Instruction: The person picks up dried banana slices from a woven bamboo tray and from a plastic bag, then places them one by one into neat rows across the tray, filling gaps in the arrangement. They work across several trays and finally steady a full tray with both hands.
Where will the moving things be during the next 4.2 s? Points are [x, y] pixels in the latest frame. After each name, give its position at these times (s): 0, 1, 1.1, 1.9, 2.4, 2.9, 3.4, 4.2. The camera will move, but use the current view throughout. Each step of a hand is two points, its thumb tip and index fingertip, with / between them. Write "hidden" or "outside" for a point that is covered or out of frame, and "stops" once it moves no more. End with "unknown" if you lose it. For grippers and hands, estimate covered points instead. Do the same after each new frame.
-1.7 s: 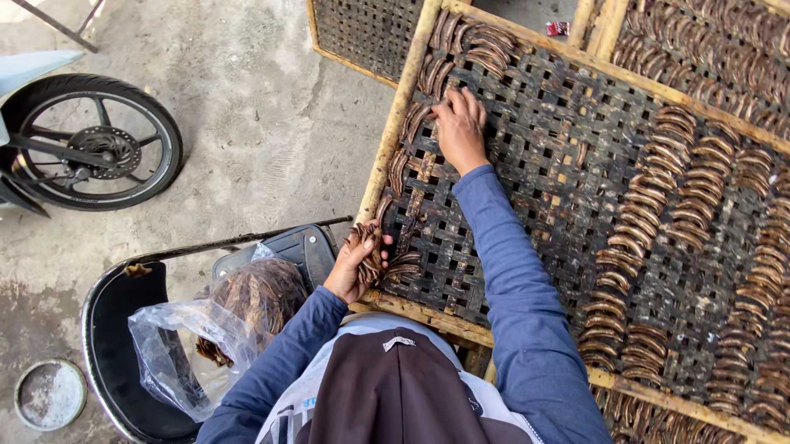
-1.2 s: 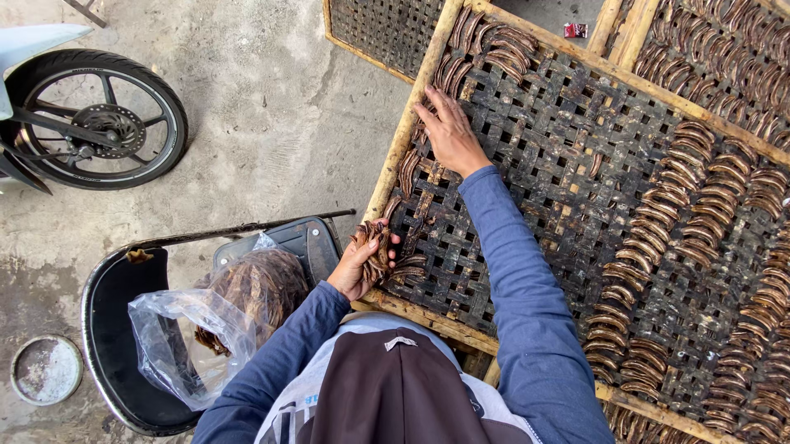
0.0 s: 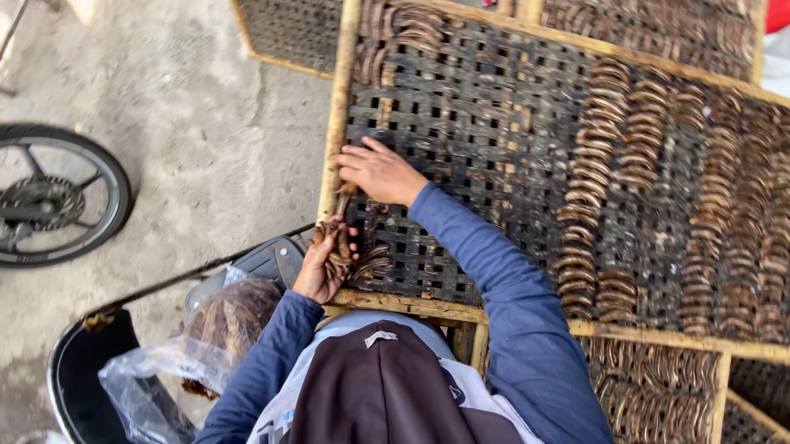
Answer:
bunch of dried banana slices: [336, 247] [360, 225] [360, 222] [362, 222] [371, 221] [371, 221] [372, 224] [418, 237]
handful of dried banana slices: [644, 130] [644, 130] [644, 130] [633, 101] [629, 135] [622, 158] [621, 188] hidden
left hand: [330, 236]/[340, 218] [362, 211]/[366, 198] [362, 212]/[365, 200] [365, 217]/[363, 205] [373, 212]/[373, 199] [375, 213]/[374, 200] [374, 214]/[376, 201] [410, 235]/[416, 222]
right hand: [357, 177]/[347, 175] [453, 211]/[448, 194] [514, 172]/[515, 155] [625, 99]/[640, 88] [627, 141]/[632, 120] [622, 172]/[628, 152] [619, 196]/[631, 185] [422, 253]/[453, 218]

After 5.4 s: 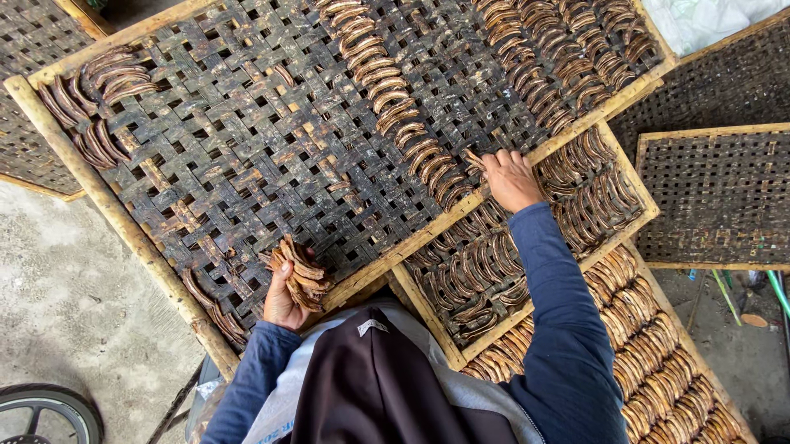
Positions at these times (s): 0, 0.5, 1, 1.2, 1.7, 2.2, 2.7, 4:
bunch of dried banana slices: [300, 271] [300, 272] [305, 271] [312, 257] [296, 271] [296, 267] [304, 269] [286, 281]
small handful of dried banana slices: [481, 163] [497, 132] [483, 166] [399, 168] hidden hidden hidden hidden
handful of dried banana slices: [437, 171] [437, 171] [437, 171] [437, 171] [437, 171] [435, 179] [447, 195] hidden
left hand: [287, 262]/[296, 246] [285, 262]/[298, 246] [281, 263]/[301, 244] [285, 250]/[309, 234] [264, 266]/[295, 247] [269, 266]/[293, 242] [282, 265]/[300, 248] [254, 283]/[285, 253]
right hand: [488, 173]/[492, 166] [501, 148]/[507, 145] [487, 177]/[494, 172] [407, 187]/[411, 190] [323, 266]/[301, 243] [433, 173]/[420, 154] [460, 196]/[445, 178] [346, 156]/[336, 148]

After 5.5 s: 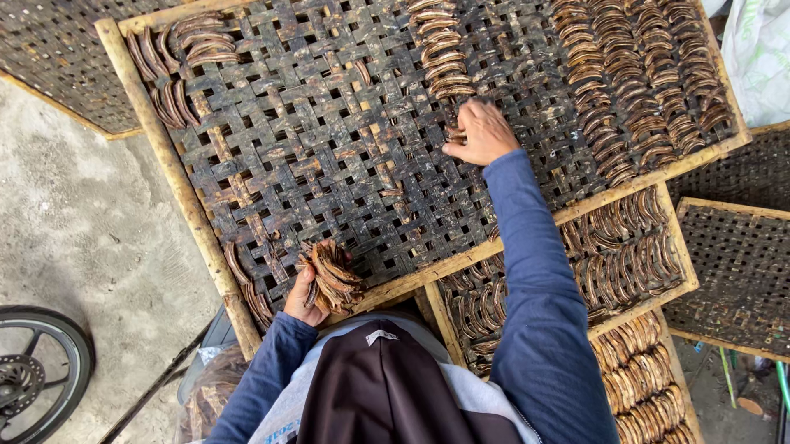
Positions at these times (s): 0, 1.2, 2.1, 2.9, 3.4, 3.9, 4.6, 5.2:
bunch of dried banana slices: [332, 275] [300, 404] outside outside outside outside outside outside
left hand: [307, 268]/[331, 245] [263, 415]/[295, 367] outside outside outside outside outside outside
right hand: [444, 148]/[461, 116] [354, 341]/[353, 326] outside outside outside outside outside outside

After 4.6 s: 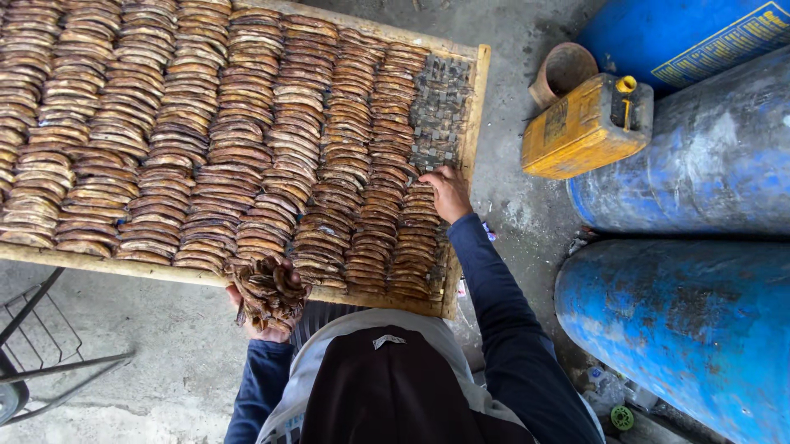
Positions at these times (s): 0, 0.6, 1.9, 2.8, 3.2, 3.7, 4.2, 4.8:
bunch of dried banana slices: [269, 292] [325, 254] [322, 259] [327, 263] [340, 265] [366, 266] [358, 257] [348, 255]
dried banana slice: hidden hidden hidden hidden hidden hidden [402, 232] [367, 222]
left hand: [225, 289]/[269, 259] [289, 249]/[331, 229] [282, 254]/[331, 232] [293, 257]/[336, 238] [308, 254]/[346, 242] [331, 252]/[361, 248] [321, 245]/[361, 236] [317, 244]/[347, 234]
right hand: [435, 186]/[420, 178] [382, 220]/[382, 211] [442, 167]/[439, 163] [446, 173]/[438, 165] [399, 211]/[393, 202] [391, 244]/[387, 232] [420, 223]/[418, 217] [371, 230]/[370, 220]

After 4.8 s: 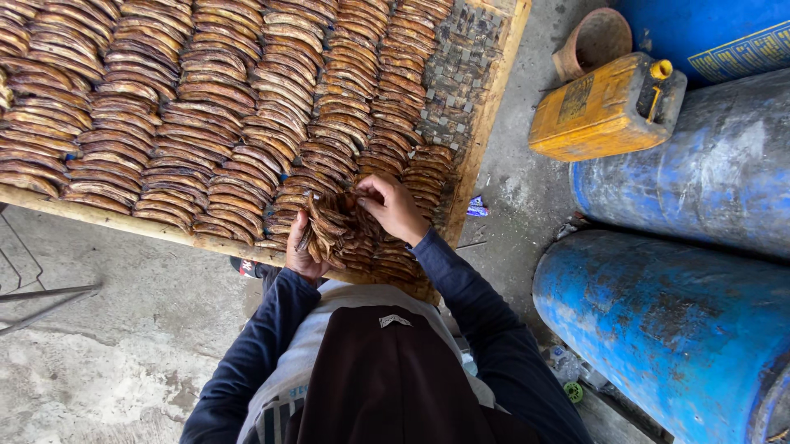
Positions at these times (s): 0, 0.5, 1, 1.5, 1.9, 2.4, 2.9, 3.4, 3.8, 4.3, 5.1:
dried banana slice: [358, 195] [424, 153] [434, 137] [439, 142] [439, 142] hidden hidden hidden hidden hidden hidden
dried banana slice: hidden hidden hidden hidden [377, 182] [419, 115] [433, 126] [434, 131] [437, 131] hidden hidden
dried banana slice: hidden hidden hidden hidden hidden hidden hidden hidden hidden [415, 112] [431, 126]
left hand: [300, 212]/[335, 204] [294, 215]/[332, 203] [294, 216]/[332, 206] [298, 214]/[335, 206] [290, 213]/[328, 200] [292, 217]/[332, 205] [296, 214]/[335, 203] [301, 208]/[333, 199] [326, 207]/[347, 204] [304, 200]/[336, 189] [313, 203]/[336, 200]
right hand: [362, 202]/[361, 191] [424, 160]/[423, 150] [440, 131]/[440, 128] [407, 166]/[404, 154] [392, 176]/[386, 168] [429, 115]/[430, 104] [449, 133]/[449, 126] [454, 130]/[451, 126] [354, 207]/[338, 197] [418, 118]/[420, 108] [445, 127]/[443, 120]

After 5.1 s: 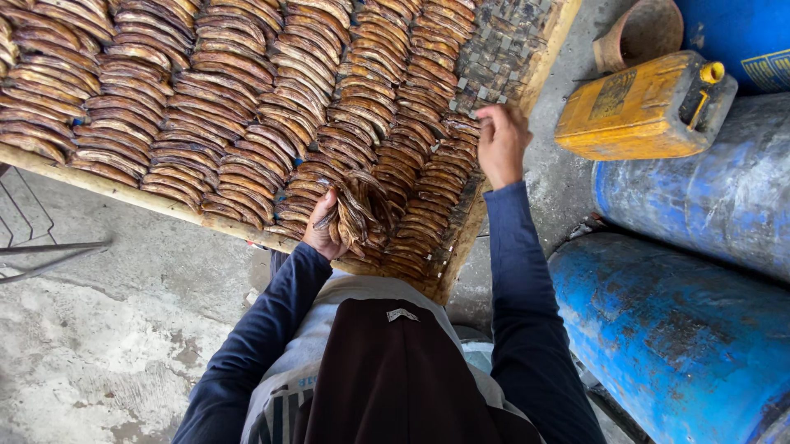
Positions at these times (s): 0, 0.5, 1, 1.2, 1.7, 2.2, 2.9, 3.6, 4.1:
dried banana slice: hidden [370, 181] [463, 110] [468, 109] [466, 115] [465, 114] [465, 114] hidden hidden
dried banana slice: hidden hidden hidden hidden hidden hidden [374, 191] [452, 104] [471, 106]
right hand: [476, 120]/[475, 113] [380, 192]/[383, 177] [470, 107]/[470, 111] [471, 113]/[474, 103] [472, 116]/[470, 110] [476, 112]/[478, 105] [388, 204]/[390, 185] [466, 103]/[469, 97] [491, 113]/[495, 109]

